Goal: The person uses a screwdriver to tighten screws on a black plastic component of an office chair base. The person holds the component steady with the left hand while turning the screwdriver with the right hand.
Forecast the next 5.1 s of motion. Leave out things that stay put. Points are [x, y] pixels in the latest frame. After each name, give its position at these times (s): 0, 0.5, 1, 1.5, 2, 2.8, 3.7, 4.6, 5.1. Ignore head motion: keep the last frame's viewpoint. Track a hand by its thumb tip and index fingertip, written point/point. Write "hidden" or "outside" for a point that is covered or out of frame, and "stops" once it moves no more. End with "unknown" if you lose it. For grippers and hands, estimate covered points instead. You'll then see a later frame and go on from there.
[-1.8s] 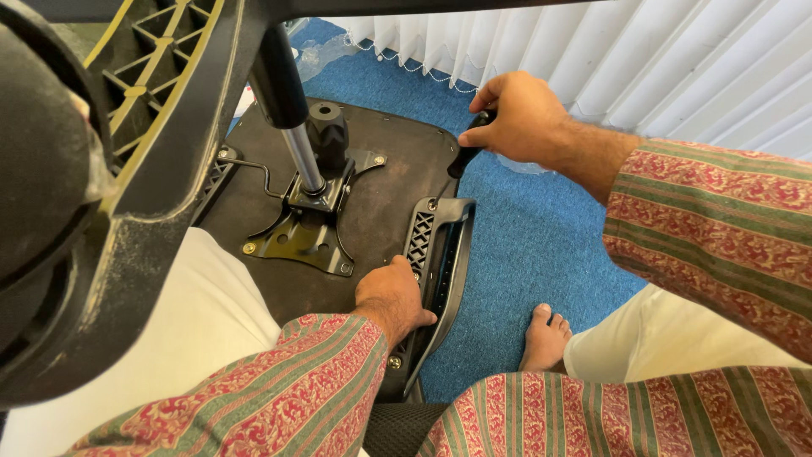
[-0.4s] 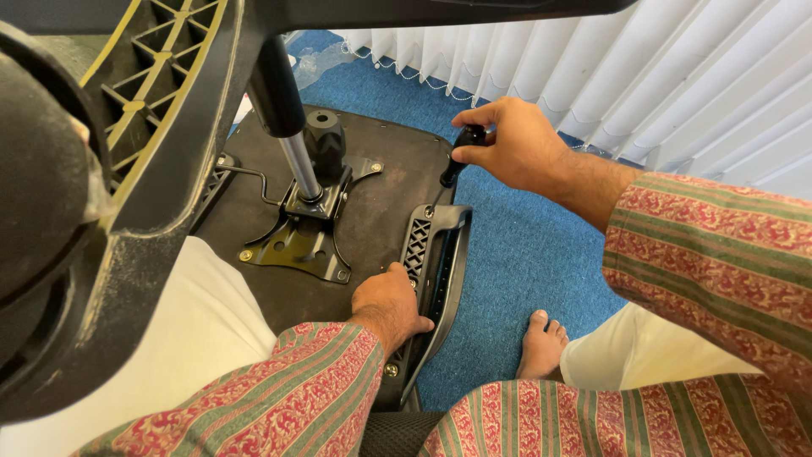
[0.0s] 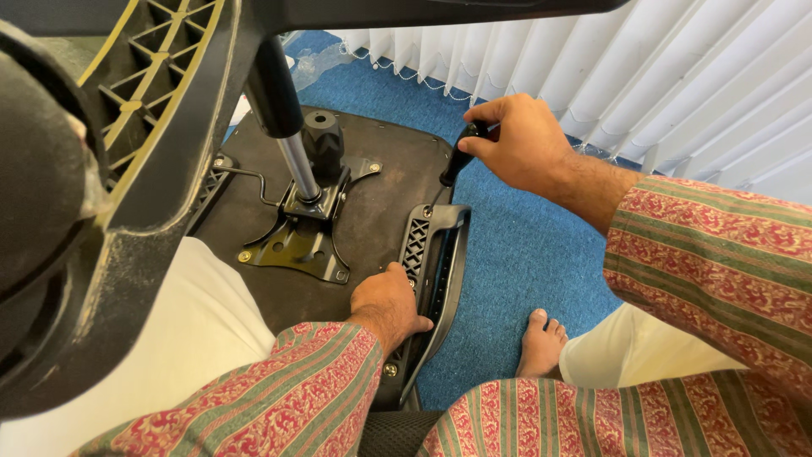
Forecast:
right hand: [467, 144]/[468, 119] [463, 139]/[472, 128] [458, 161]/[444, 140] [464, 127]/[488, 126] [480, 138]/[476, 118] [471, 140]/[480, 120] [470, 138]/[475, 120] [473, 142]/[482, 130] [482, 135]/[482, 114]

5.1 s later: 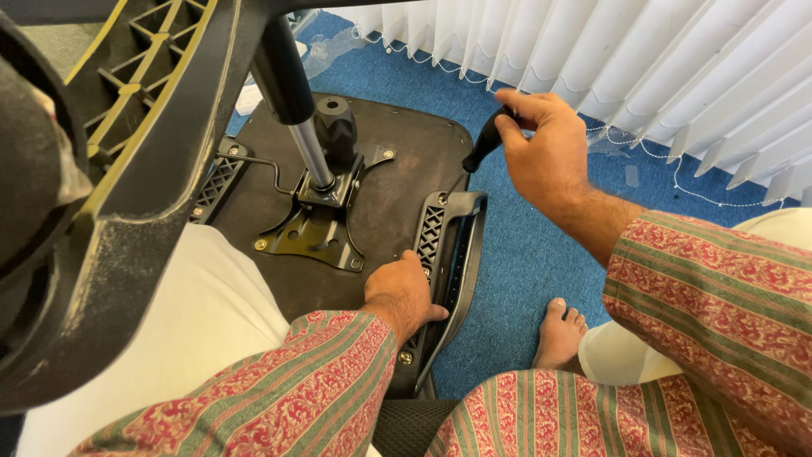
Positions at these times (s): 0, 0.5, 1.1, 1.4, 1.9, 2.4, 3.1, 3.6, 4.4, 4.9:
right hand: [498, 117]/[497, 94] [494, 119]/[502, 94] [483, 126]/[494, 109] [480, 124]/[493, 100] [487, 119]/[492, 94] [493, 119]/[494, 96] [489, 119]/[497, 86] [484, 116]/[495, 94] [467, 128]/[479, 105] [485, 125]/[487, 94]

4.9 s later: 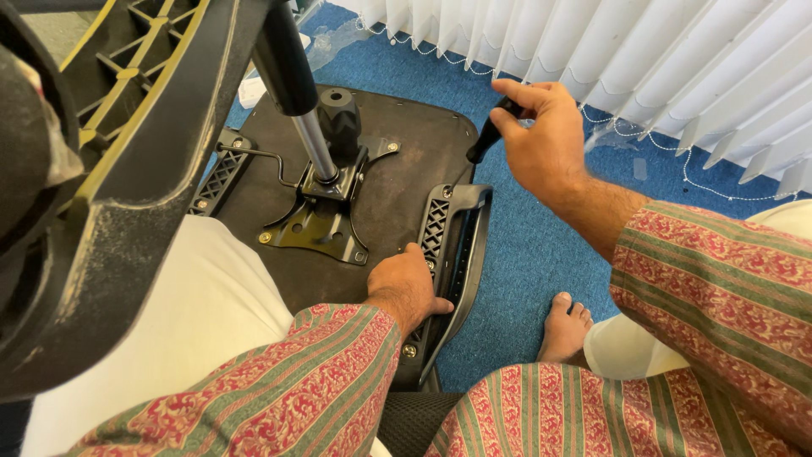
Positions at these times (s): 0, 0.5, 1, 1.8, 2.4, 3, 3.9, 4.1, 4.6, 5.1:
left hand: [450, 310]/[407, 268] [433, 298]/[407, 267] [438, 298]/[408, 267] stops
right hand: [493, 117]/[496, 85] [498, 115]/[524, 72] [491, 112]/[494, 71] [486, 119]/[499, 70] [483, 111]/[484, 73] [490, 116]/[499, 84] [500, 109]/[504, 81] [487, 113]/[503, 95] [498, 111]/[510, 86] [490, 113]/[501, 89]

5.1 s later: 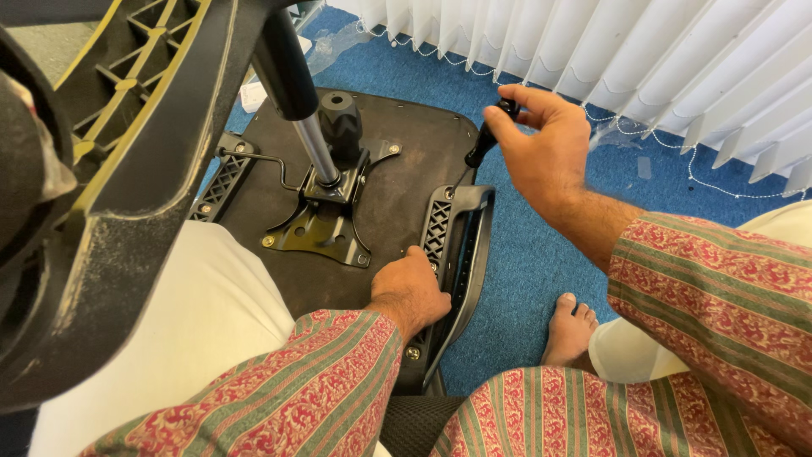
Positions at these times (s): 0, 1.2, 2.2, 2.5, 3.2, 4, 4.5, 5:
right hand: [489, 115]/[500, 91] [498, 110]/[503, 83] [502, 111]/[522, 66] [489, 116]/[507, 94] [497, 114]/[507, 75] [498, 114]/[490, 92] [500, 111]/[505, 90] [494, 112]/[508, 74]

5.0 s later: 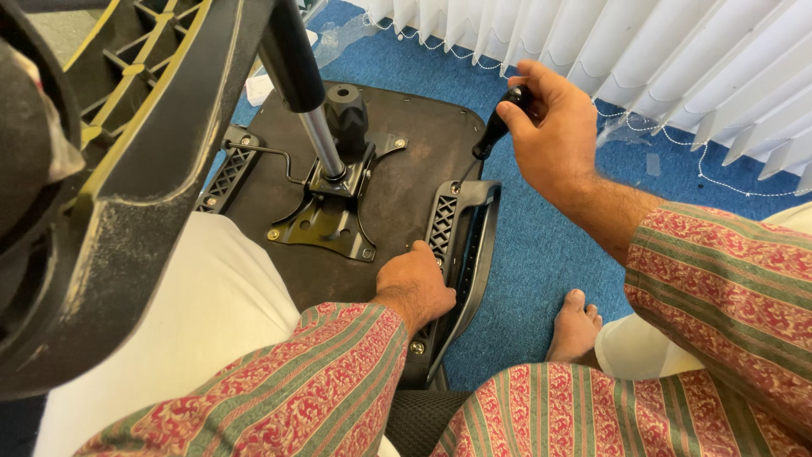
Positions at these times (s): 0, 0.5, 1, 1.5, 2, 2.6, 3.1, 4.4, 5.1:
black-handled screwdriver: [490, 138] [491, 138] [488, 141] [491, 139] [489, 139] [490, 138] [491, 142] [505, 156] [492, 140]
right hand: [502, 105]/[517, 66] [507, 103]/[519, 68] [502, 101]/[517, 69] [504, 104]/[509, 81] [505, 98]/[510, 73] [494, 110]/[511, 79] [496, 110]/[508, 92] [517, 101]/[524, 94] [497, 112]/[511, 76]

